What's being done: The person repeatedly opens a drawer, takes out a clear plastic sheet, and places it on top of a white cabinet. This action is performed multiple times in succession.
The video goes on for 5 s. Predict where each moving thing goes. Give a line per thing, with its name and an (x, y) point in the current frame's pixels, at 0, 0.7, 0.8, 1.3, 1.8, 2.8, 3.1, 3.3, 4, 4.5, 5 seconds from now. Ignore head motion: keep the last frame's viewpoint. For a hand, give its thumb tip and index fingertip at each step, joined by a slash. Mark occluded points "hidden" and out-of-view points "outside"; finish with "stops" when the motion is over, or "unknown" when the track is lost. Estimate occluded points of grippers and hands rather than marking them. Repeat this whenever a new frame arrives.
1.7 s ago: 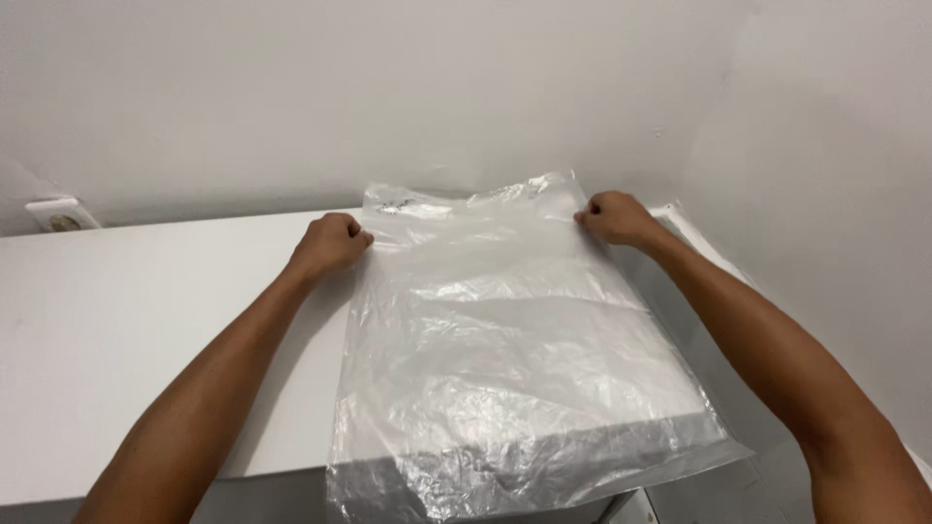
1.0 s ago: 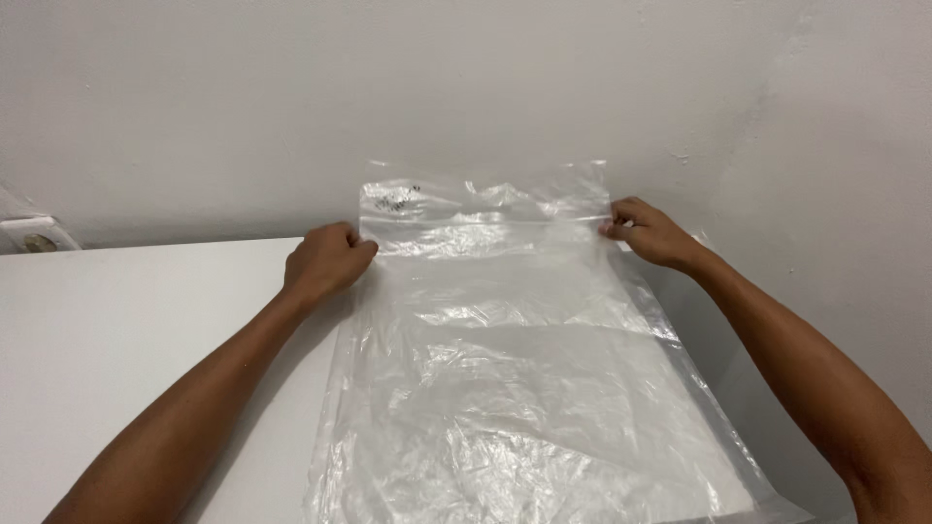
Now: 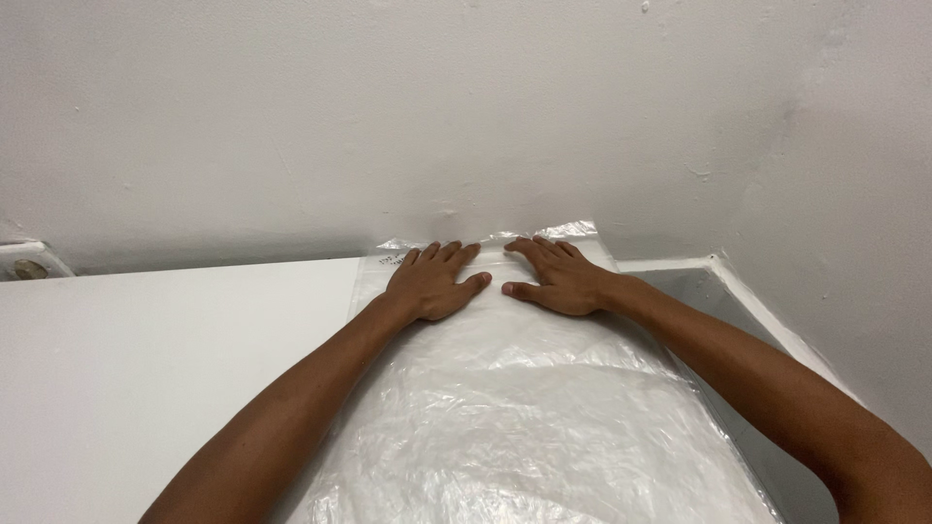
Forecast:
large crinkled translucent plastic sheet: (517, 393) (521, 385) (521, 384) (524, 428) stops
left hand: (489, 277)/(475, 245) (448, 264)/(429, 248) (445, 265)/(425, 251) (456, 286)/(442, 244) outside/(540, 441) outside outside outside outside outside outside
right hand: (506, 288)/(511, 250) (544, 254)/(562, 249) (547, 248)/(566, 250) (591, 265)/(588, 231) outside/(565, 434) outside outside outside outside outside outside

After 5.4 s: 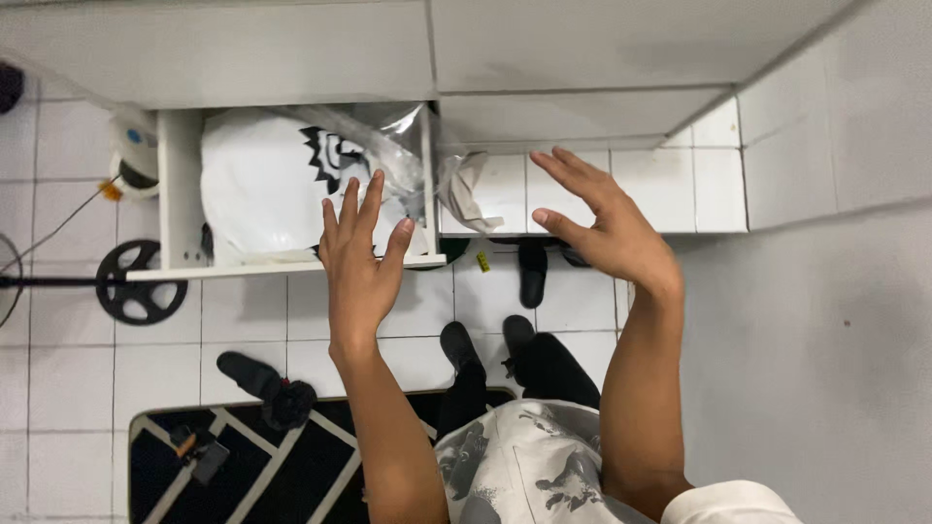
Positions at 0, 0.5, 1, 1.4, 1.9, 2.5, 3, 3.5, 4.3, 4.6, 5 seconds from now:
left hand: (416, 220)/(381, 176) (368, 325)/(320, 302) (359, 319)/(294, 301) (273, 270)/(217, 220) (280, 233)/(255, 182) (245, 209)/(207, 158) (168, 101)/(163, 91) (119, 100)/(110, 92) (215, 115)/(214, 108) (253, 145)/(253, 130) (273, 134)/(265, 103)
right hand: (532, 219)/(533, 154) (468, 275)/(426, 218) (444, 278)/(397, 223) (361, 243)/(352, 179) (375, 227)/(395, 182) (321, 198)/(324, 150) (443, 164)/(461, 136) (420, 147)/(445, 127) (399, 131)/(420, 109) (367, 127)/(382, 99) (329, 135)/(343, 112)

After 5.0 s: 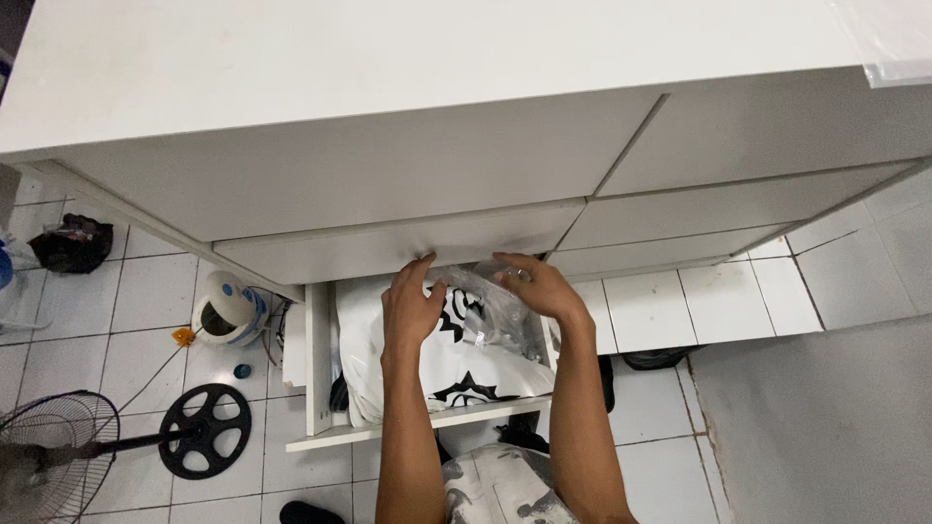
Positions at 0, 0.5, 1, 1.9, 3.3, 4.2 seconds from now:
clear plastic sheet: (505, 306) (505, 306) (505, 306) (513, 302) (637, 334) (695, 308)
left hand: (443, 281)/(431, 254) (421, 300)/(400, 262) (393, 351)/(361, 338) (464, 310)/(458, 281) (550, 304)/(542, 301) (601, 263)/(597, 256)
right hand: (497, 276)/(496, 253) (499, 291)/(503, 262) (480, 325)/(474, 289) (540, 288)/(547, 279) (717, 303)/(722, 300) (784, 262)/(772, 254)

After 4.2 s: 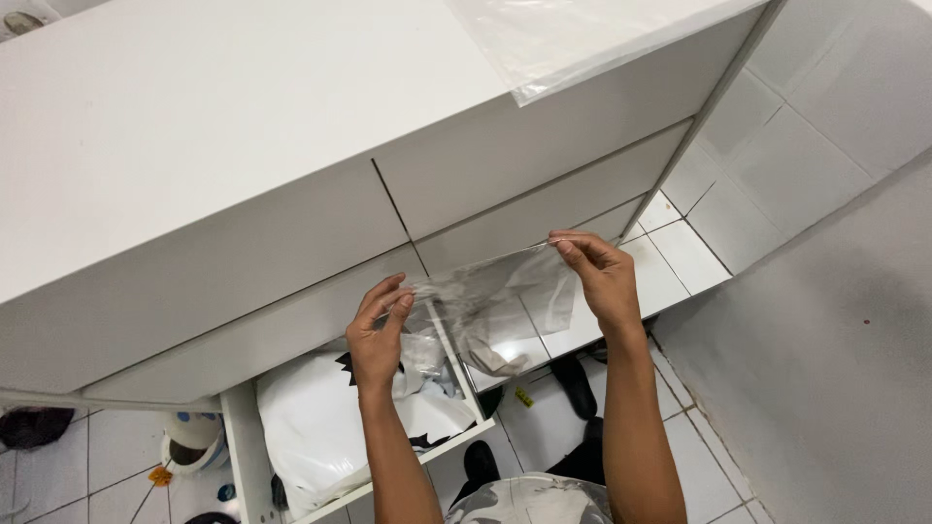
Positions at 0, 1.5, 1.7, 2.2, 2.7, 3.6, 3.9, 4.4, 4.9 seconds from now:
clear plastic sheet: (495, 309) (765, 153) (800, 128) outside outside (581, 23) (587, 13) outside outside
left hand: (411, 296)/(412, 290) (605, 157)/(601, 157) (610, 107)/(608, 109) outside outside outside/(461, 1) outside outside outside
right hand: (559, 241)/(553, 237) (807, 61)/(787, 66) outside outside outside outside outside outside outside

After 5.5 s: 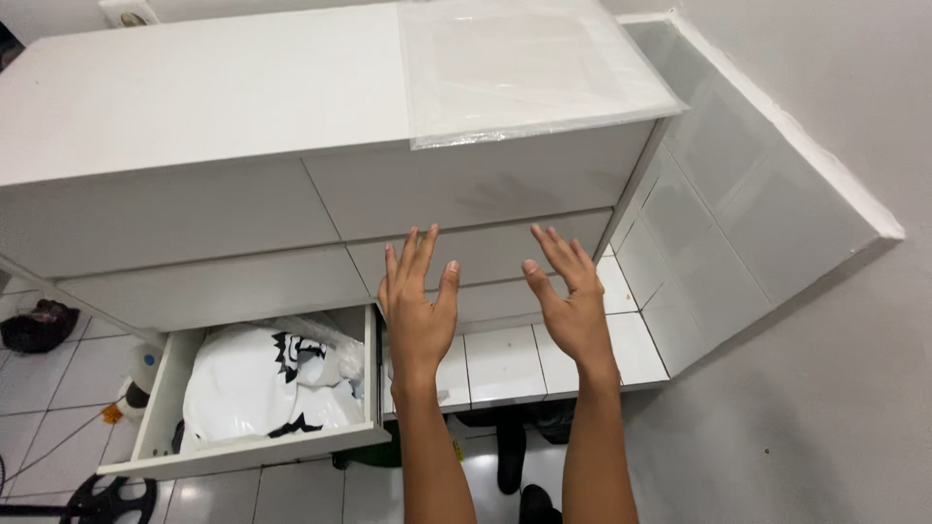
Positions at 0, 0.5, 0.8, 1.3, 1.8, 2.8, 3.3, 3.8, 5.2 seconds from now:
clear plastic sheet: (323, 338) (323, 338) (323, 338) (323, 338) (323, 338) (334, 324) (315, 321) (303, 325) (309, 317)
left hand: (458, 265)/(435, 228) (448, 330)/(422, 291) (382, 367)/(356, 325) (248, 382)/(231, 344) (250, 367)/(239, 335) (287, 346)/(280, 323) (274, 322)/(283, 305) (288, 317)/(295, 300) (272, 289)/(278, 300)
right hand: (525, 264)/(537, 231) (486, 330)/(483, 293) (424, 348)/(424, 309) (285, 378)/(298, 343) (294, 359)/(313, 339) (353, 342)/(351, 332) (346, 337)/(342, 332) (320, 323)/(320, 317) (340, 328)/(347, 308)

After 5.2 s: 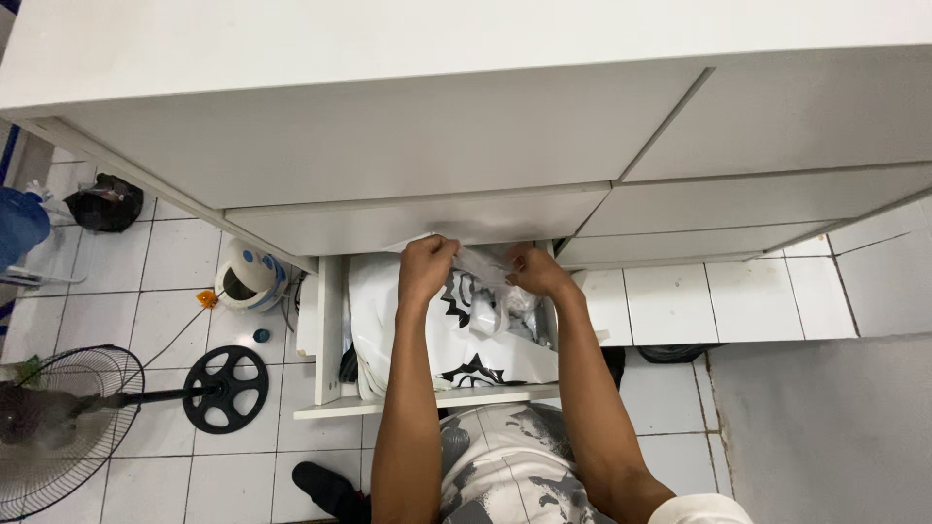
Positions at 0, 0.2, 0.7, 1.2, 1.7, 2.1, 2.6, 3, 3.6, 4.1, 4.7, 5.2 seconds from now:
clear plastic sheet: (488, 274) (475, 254) (474, 255) (463, 279) (474, 296) (553, 300) (563, 351) (579, 370) (739, 324) (824, 286) (887, 206) outside
left hand: (455, 242)/(456, 253) (444, 225)/(448, 236) (426, 223)/(437, 231) (398, 249)/(408, 260) (430, 265)/(438, 264) (488, 324)/(408, 295) (496, 386)/(488, 375) (509, 392)/(510, 384) (696, 347)/(688, 334) (808, 297)/(797, 285) (893, 167)/(871, 162) outside
right hand: (509, 281)/(510, 253) (502, 297)/(508, 236) (506, 243)/(510, 233) (508, 287)/(520, 277) (511, 283)/(503, 273) (655, 279)/(650, 271) (691, 345)/(680, 333) (710, 413)/(699, 394) (905, 353)/(881, 342) outside outside outside

